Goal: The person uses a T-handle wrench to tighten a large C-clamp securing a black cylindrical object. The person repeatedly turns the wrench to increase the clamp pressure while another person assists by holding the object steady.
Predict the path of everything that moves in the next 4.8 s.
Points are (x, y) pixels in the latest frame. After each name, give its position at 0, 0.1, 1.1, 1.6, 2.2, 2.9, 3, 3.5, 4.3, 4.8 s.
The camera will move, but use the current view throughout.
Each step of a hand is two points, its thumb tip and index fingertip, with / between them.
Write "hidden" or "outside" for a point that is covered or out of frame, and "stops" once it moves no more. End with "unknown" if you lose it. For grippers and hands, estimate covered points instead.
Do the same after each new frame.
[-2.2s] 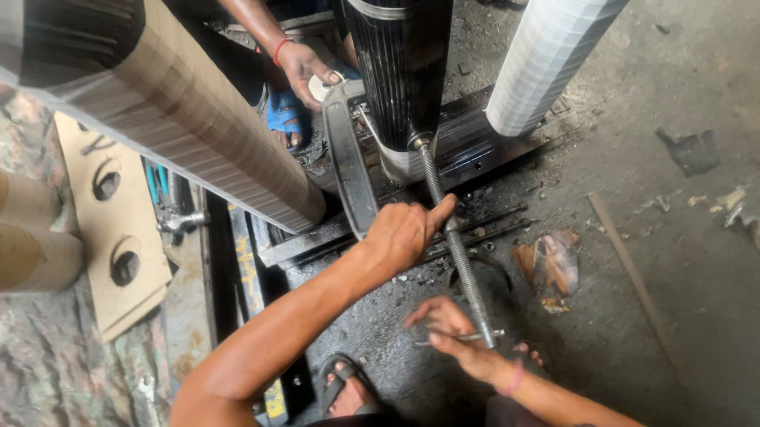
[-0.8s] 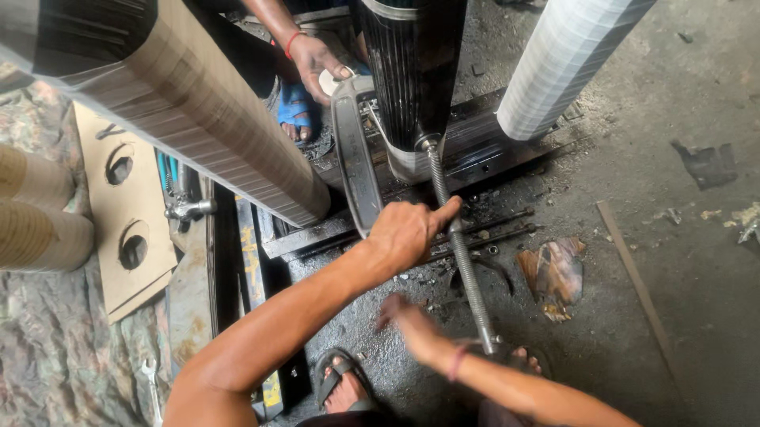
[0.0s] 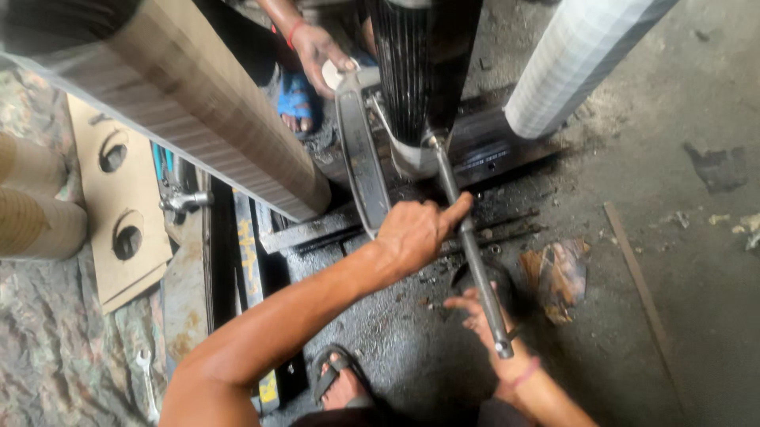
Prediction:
large metal C-clamp with T-handle screw: (464, 224) (468, 220) (462, 214) (467, 210) (467, 214) (465, 207) (465, 209) (465, 217) (456, 216) (469, 220)
left hand: (434, 228)/(468, 192) (437, 228)/(469, 189) (426, 228)/(463, 183) (428, 226)/(468, 178) (433, 228)/(473, 182) (429, 224)/(468, 173) (428, 225)/(467, 175) (429, 224)/(470, 185) (436, 222)/(460, 185) (444, 230)/(471, 198)
right hand: (469, 295)/(458, 289) (554, 285)/(519, 281) (465, 332)/(470, 296) (474, 334)/(474, 291) (468, 315)/(468, 292) (455, 318)/(469, 285) (455, 321)/(472, 289) (504, 309)/(468, 296) (466, 345)/(465, 296) (450, 320)/(488, 295)

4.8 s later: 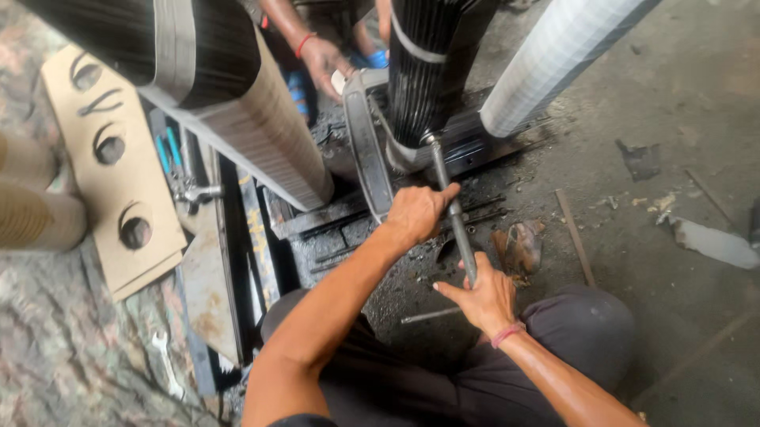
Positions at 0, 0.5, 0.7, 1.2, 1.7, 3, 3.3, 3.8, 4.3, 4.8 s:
large metal C-clamp with T-handle screw: (452, 206) (457, 207) (463, 203) (466, 207) (470, 208) (451, 209) stops
left hand: (432, 215)/(453, 188) (439, 207)/(465, 185) (445, 209)/(471, 178) (452, 208)/(474, 187) (450, 205)/(473, 187) (432, 205)/(456, 188) (431, 206)/(456, 187) (434, 206)/(452, 190) (425, 210)/(452, 183) (424, 209)/(455, 177)
right hand: (438, 288)/(467, 267) (445, 286)/(474, 268) (456, 288)/(485, 270) (464, 284)/(474, 266) (458, 283)/(484, 304) (396, 318)/(398, 321) (456, 262)/(433, 275) (446, 288)/(476, 277) (402, 299)/(419, 300) (439, 282)/(456, 268)

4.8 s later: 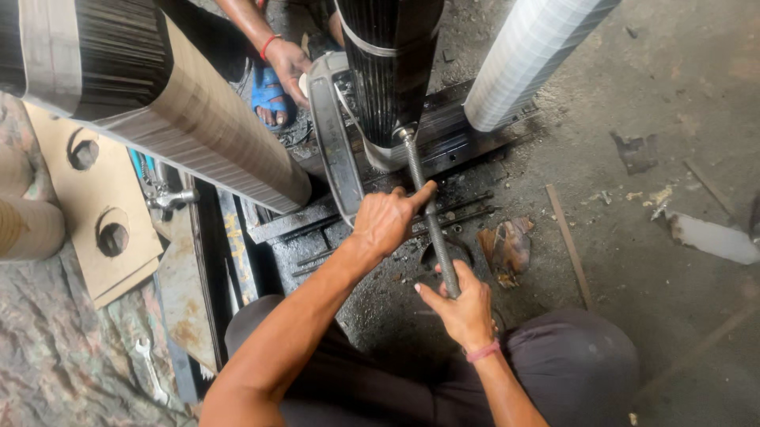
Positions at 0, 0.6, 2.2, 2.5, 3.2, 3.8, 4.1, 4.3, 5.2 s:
left hand: (403, 211)/(434, 178) (418, 209)/(444, 182) (404, 201)/(425, 175) (414, 198)/(432, 177) (418, 198)/(431, 172) (412, 198)/(429, 172) (414, 198)/(431, 174) (418, 196)/(436, 173) (425, 205)/(437, 172)
right hand: (418, 288)/(436, 272) (434, 291)/(451, 268) (379, 323)/(341, 352) (485, 234)/(488, 233) (631, 290)/(588, 291) (421, 282)/(416, 261) (403, 288)/(407, 279) (465, 277)/(480, 260) (582, 291)/(571, 296)

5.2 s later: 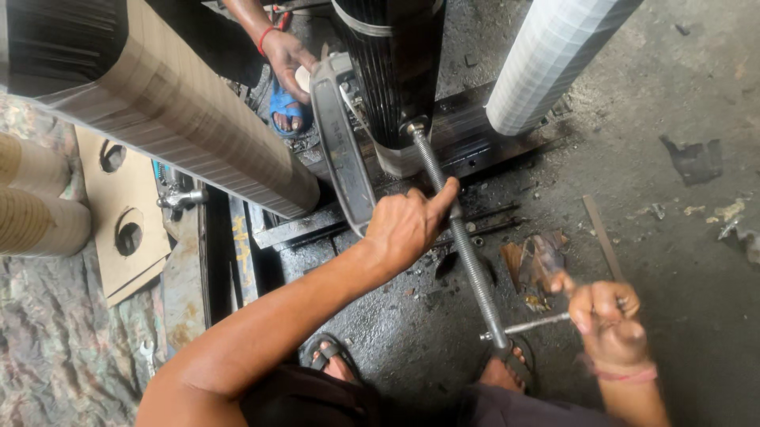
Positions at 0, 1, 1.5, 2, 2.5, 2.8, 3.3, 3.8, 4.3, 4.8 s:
large metal C-clamp with T-handle screw: (452, 210) (450, 216) (445, 208) (448, 214) (453, 211) (450, 220) (448, 227) (451, 216) (461, 205) (442, 210)
left hand: (439, 211)/(453, 175) (426, 209)/(451, 180) (427, 208)/(448, 175) (432, 222)/(447, 181) (451, 232)/(456, 178) (433, 227)/(456, 183) (430, 228)/(450, 184) (431, 217)/(455, 181) (447, 206)/(468, 172) (423, 225)/(447, 181)
right hand: (628, 315)/(614, 322) (428, 301)/(437, 283) (367, 411)/(403, 368) (617, 380)/(613, 346) (514, 286)/(510, 282) (508, 294)/(541, 300) (502, 273)/(503, 293) (378, 333)/(385, 334) (396, 388)/(415, 349) (447, 422)/(469, 388)

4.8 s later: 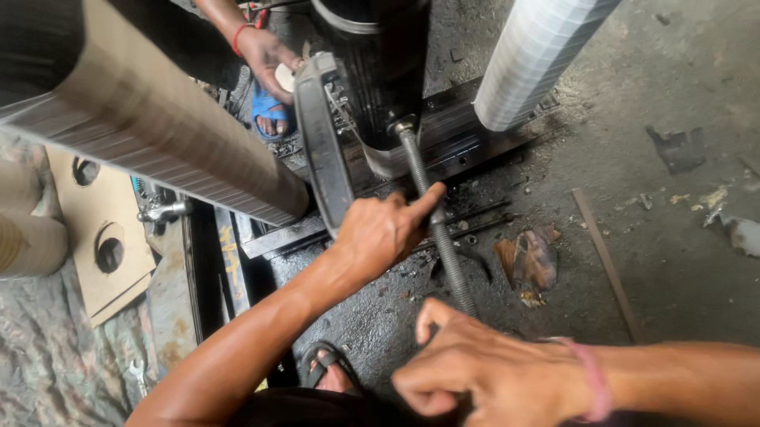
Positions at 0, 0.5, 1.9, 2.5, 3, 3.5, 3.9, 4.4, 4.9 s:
large metal C-clamp with T-handle screw: (435, 213) (449, 223) (414, 216) (464, 226) (416, 244) (429, 220) (444, 218) (440, 222) (407, 226)
left hand: (416, 228)/(438, 182) (444, 235)/(452, 188) (413, 355)/(405, 373) (416, 384)/(424, 371) unknown
right hand: outside/(472, 399) outside/(585, 396) (436, 407)/(442, 359) (496, 388)/(489, 367) (441, 398)/(450, 388) (599, 421)/(539, 421) (444, 414)/(417, 331) (465, 391)/(469, 361) (421, 414)/(434, 373)

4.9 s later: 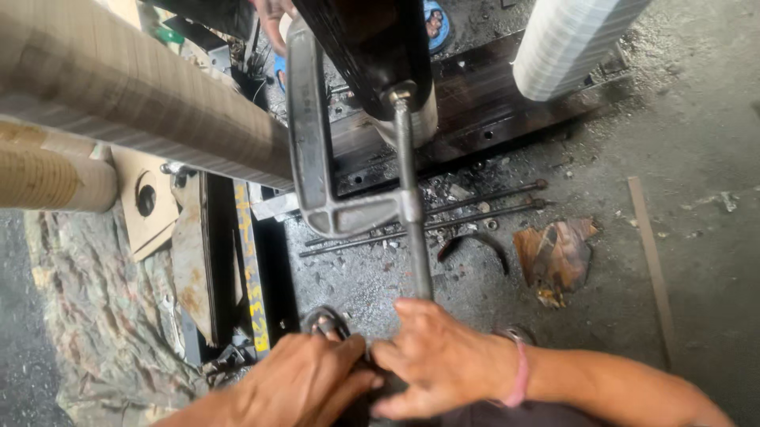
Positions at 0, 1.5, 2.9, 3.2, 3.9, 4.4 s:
large metal C-clamp with T-handle screw: (408, 206) (425, 205) (491, 190) (459, 200) (423, 206) (456, 208)
right hand: (392, 406)/(413, 367) (452, 352)/(468, 359) (476, 400)/(511, 363) (444, 399)/(461, 373) (410, 385)/(428, 372) (435, 399)/(473, 388)

